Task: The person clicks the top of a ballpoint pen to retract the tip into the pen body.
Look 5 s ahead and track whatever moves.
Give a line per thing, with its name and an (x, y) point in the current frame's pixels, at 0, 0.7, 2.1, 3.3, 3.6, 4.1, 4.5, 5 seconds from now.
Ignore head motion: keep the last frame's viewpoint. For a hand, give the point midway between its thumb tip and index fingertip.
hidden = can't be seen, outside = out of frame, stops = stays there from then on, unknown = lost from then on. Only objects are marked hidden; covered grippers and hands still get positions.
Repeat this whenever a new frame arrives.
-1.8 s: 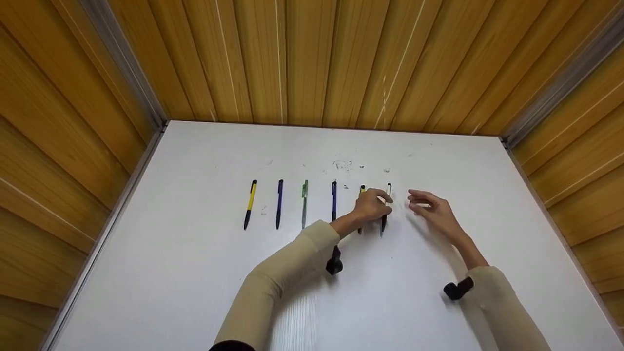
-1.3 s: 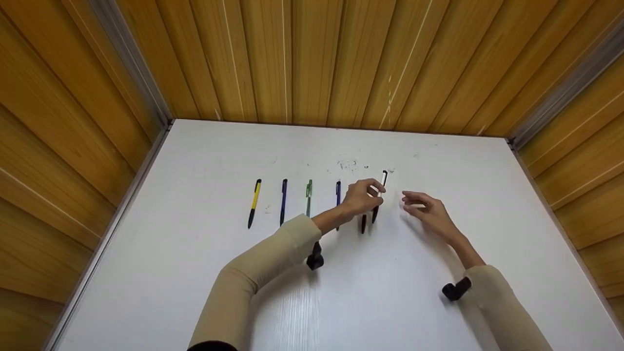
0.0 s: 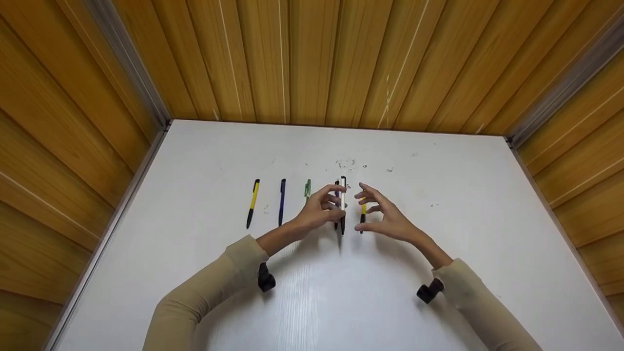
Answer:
white and black ballpoint pen: (343, 205) (345, 213) (344, 215) (343, 215) (343, 214) (346, 212) (349, 213) (356, 212)
left hand: (351, 205) (353, 213) (351, 216) (351, 214) (351, 214) (354, 212) (356, 213) (364, 211)
right hand: (364, 209) (353, 211) (349, 214) (349, 214) (348, 214) (353, 211) (355, 212) (361, 210)

